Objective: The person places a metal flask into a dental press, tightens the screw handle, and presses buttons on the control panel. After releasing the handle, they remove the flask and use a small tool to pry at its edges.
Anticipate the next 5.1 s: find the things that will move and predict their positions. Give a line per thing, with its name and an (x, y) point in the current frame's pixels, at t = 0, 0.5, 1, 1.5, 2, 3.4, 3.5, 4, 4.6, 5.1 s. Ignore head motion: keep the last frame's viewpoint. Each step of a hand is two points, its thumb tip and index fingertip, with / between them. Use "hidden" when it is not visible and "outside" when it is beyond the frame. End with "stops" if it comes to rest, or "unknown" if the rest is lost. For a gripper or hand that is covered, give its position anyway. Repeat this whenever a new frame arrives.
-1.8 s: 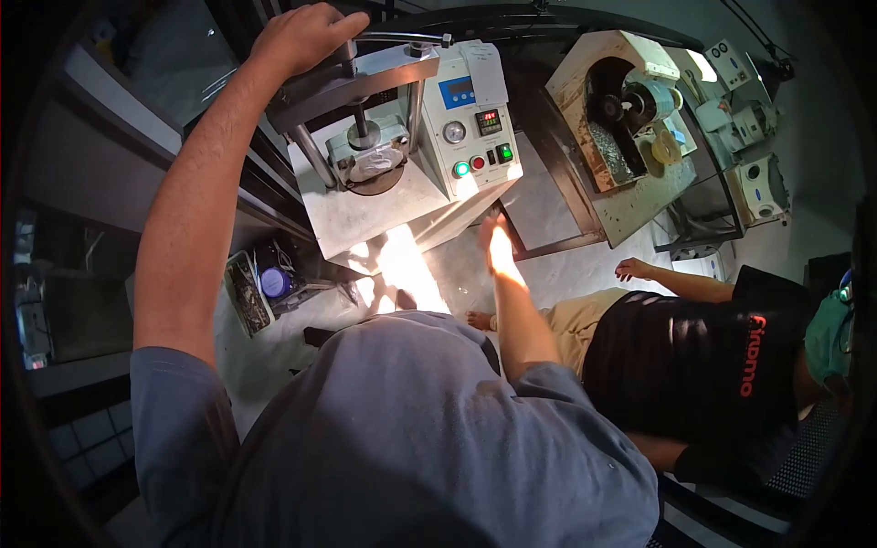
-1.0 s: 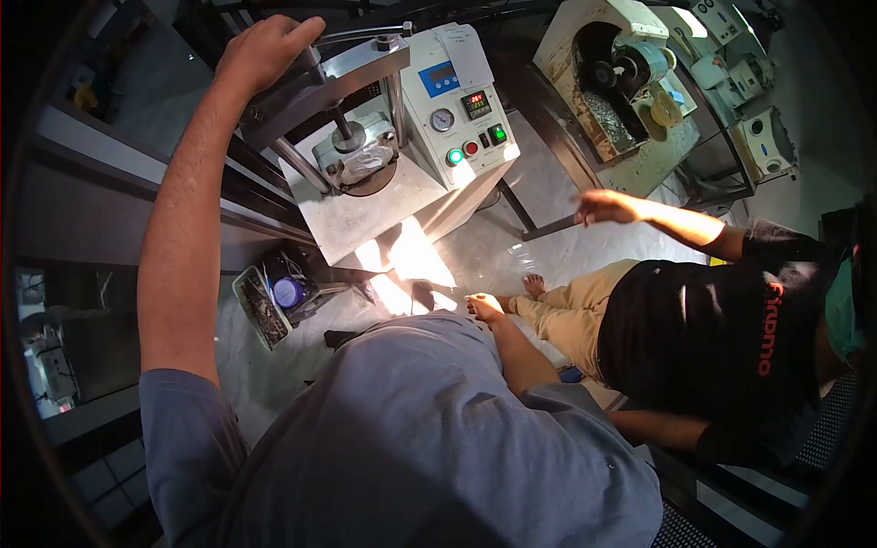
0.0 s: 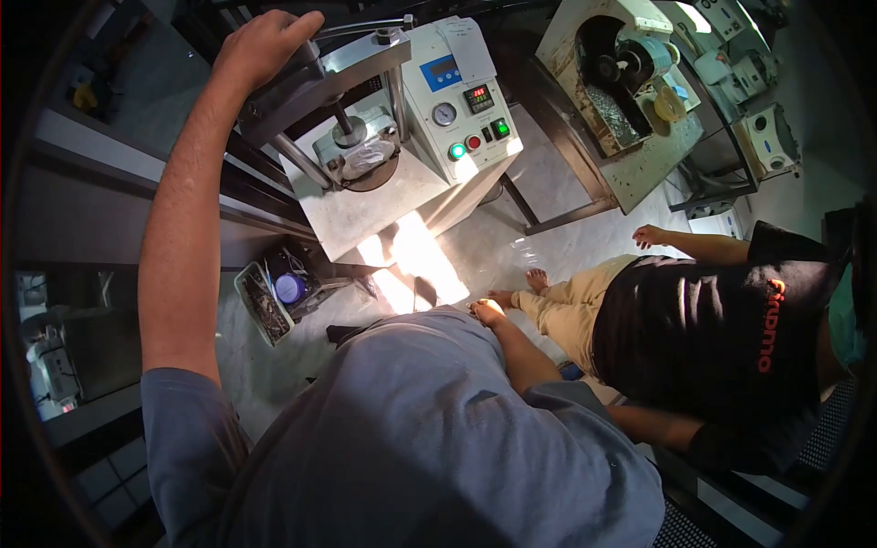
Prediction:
left hand: (305, 19)/(283, 29) (304, 20)/(282, 26) (315, 20)/(288, 27) (316, 16)/(292, 24) (317, 18)/(298, 26) (317, 15)/(301, 30) stops
right hand: (465, 302)/(467, 309) (466, 300)/(468, 307) (466, 301)/(470, 308) (465, 301)/(468, 307) (466, 299)/(468, 304) (440, 112)/(456, 115) (435, 104)/(450, 107) (425, 100)/(441, 107) (452, 214)/(462, 225) (489, 124)/(511, 119)

